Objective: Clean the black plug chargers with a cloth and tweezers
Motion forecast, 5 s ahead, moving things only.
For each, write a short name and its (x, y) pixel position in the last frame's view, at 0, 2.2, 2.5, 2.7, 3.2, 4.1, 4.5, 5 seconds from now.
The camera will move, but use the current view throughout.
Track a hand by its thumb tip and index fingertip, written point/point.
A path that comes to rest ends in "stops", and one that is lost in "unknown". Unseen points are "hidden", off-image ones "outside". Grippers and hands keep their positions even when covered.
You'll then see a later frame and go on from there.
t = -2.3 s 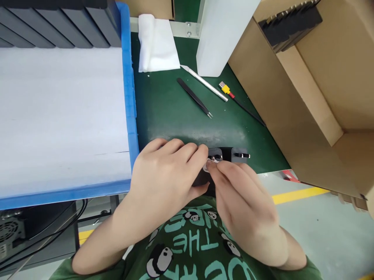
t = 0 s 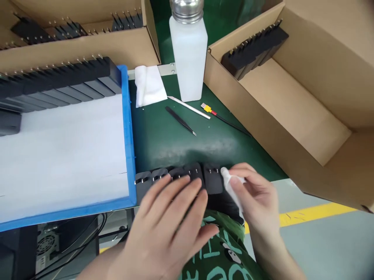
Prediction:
white wiping cloth: (231, 185) (133, 174) (130, 184) (144, 172) (216, 171) (176, 196) (152, 196) (157, 195)
set of three black chargers: (159, 180) (152, 187) (151, 190) (152, 186) (137, 192) (157, 189) (156, 186) (155, 190)
left hand: (214, 218)/(209, 193) (162, 207)/(167, 199) (163, 207)/(166, 199) (163, 209)/(166, 199) (157, 218)/(127, 182) (159, 199)/(137, 165) (155, 196)/(137, 165) (155, 196)/(137, 166)
right hand: (233, 178)/(228, 178) (139, 172)/(144, 186) (133, 170)/(138, 190) (145, 172)/(144, 186) (227, 169)/(205, 169) (174, 215)/(147, 200) (166, 211)/(152, 194) (155, 207)/(137, 197)

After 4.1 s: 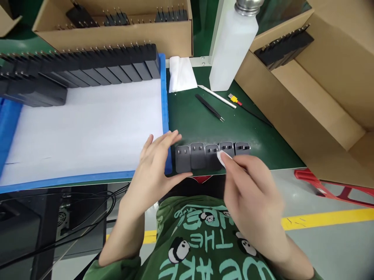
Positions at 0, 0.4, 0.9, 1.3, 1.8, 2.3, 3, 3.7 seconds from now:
white wiping cloth: (223, 156) (192, 161) (200, 159) (192, 155) (172, 184) (218, 162) (214, 160) (240, 192)
left hand: (192, 170)/(183, 133) (187, 167)/(182, 134) (187, 168)/(180, 136) (185, 168)/(180, 137) (185, 167)/(180, 136) (208, 172)/(205, 136) (211, 162)/(210, 148) (216, 175)/(210, 138)
right hand: (216, 174)/(199, 157) (206, 173)/(193, 160) (196, 170)/(182, 160) (197, 170)/(183, 160) (194, 194)/(172, 187) (221, 170)/(209, 161) (221, 171)/(211, 157) (252, 200)/(234, 192)

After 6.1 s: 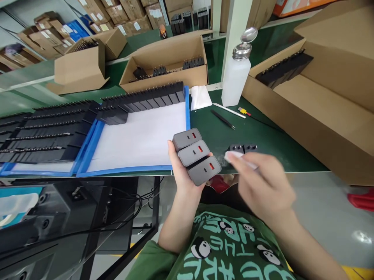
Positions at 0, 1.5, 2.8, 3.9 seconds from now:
white wiping cloth: (235, 156) (225, 146) (203, 164) (208, 126)
set of three black chargers: (195, 156) (181, 166) (173, 162) (204, 163)
left hand: (168, 140)/(197, 142) (149, 147)/(185, 148) (137, 146)/(174, 147) (225, 177)/(204, 150)
right hand: (207, 210)/(198, 192) (233, 164)/(213, 157) (224, 183)/(206, 175) (212, 191)/(209, 135)

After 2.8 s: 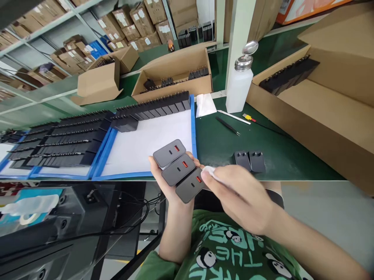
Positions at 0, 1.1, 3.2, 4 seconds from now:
white wiping cloth: (209, 171) (211, 132) stops
set of three black chargers: (180, 170) (211, 169) (306, 61) (280, 80)
left hand: (147, 154)/(181, 155) (229, 185)/(209, 159) outside (347, 19)/(326, 20)
right hand: (229, 191)/(211, 183) (217, 200)/(214, 145) unknown

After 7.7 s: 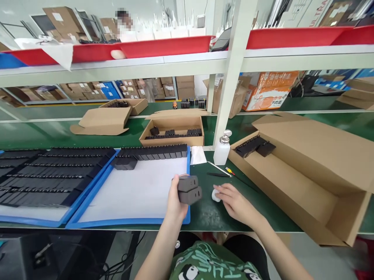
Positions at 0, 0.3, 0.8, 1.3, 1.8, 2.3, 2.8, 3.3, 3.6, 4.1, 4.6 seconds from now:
white wiping cloth: (216, 194) hidden hidden hidden hidden (223, 191) (223, 191) (223, 191) (223, 191) (220, 189) (250, 201)
pair of black chargers: (189, 190) (214, 193) (235, 199) (239, 203) (235, 204) (259, 171) (269, 151) (254, 154) stops
set of three black chargers: (125, 163) (125, 163) (125, 163) (125, 163) (125, 163) (125, 163) (125, 163) (122, 163) (135, 167) (218, 208) (221, 211)
left hand: (180, 173)/(188, 177) (213, 184)/(211, 179) (202, 200)/(216, 177) (234, 211)/(230, 186) (225, 195)/(227, 184) (211, 198)/(200, 172) (158, 196)/(154, 184) (123, 160)/(117, 157) (144, 165)/(135, 158) (230, 228)/(213, 190) (226, 221)/(225, 202)
right hand: (221, 198)/(208, 191) (218, 205)/(213, 183) (232, 211)/(238, 186) (240, 210)/(243, 181) (238, 211)/(239, 180) (259, 181)/(263, 163) (256, 147)/(262, 142) unknown

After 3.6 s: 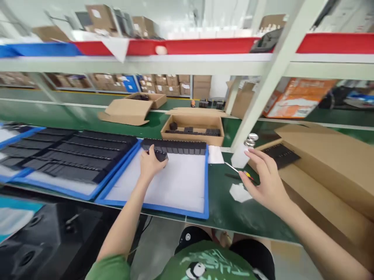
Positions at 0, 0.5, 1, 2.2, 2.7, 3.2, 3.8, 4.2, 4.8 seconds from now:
white wiping cloth: (240, 193) (239, 190) (273, 207) (252, 138) (246, 206) (247, 213) (242, 211) (236, 208) (229, 206)
set of three black chargers: (159, 156) (239, 207) (241, 211) (238, 205) (237, 210) (238, 210) (237, 210) (232, 208) (234, 208)
left hand: (168, 155)/(160, 147) (251, 229)/(234, 190) (246, 222)/(246, 203) (230, 216)/(227, 194) (240, 220)/(238, 202) (240, 220)/(238, 203) (238, 218)/(238, 203) (226, 218)/(228, 191) (223, 215)/(227, 199)
right hand: (241, 171)/(243, 153) (249, 199)/(241, 190) (280, 205)/(277, 206) (258, 144)/(250, 143) (255, 218)/(243, 199) (252, 221)/(239, 200) (248, 222)/(234, 205) (242, 219)/(227, 204) (231, 219)/(219, 206)

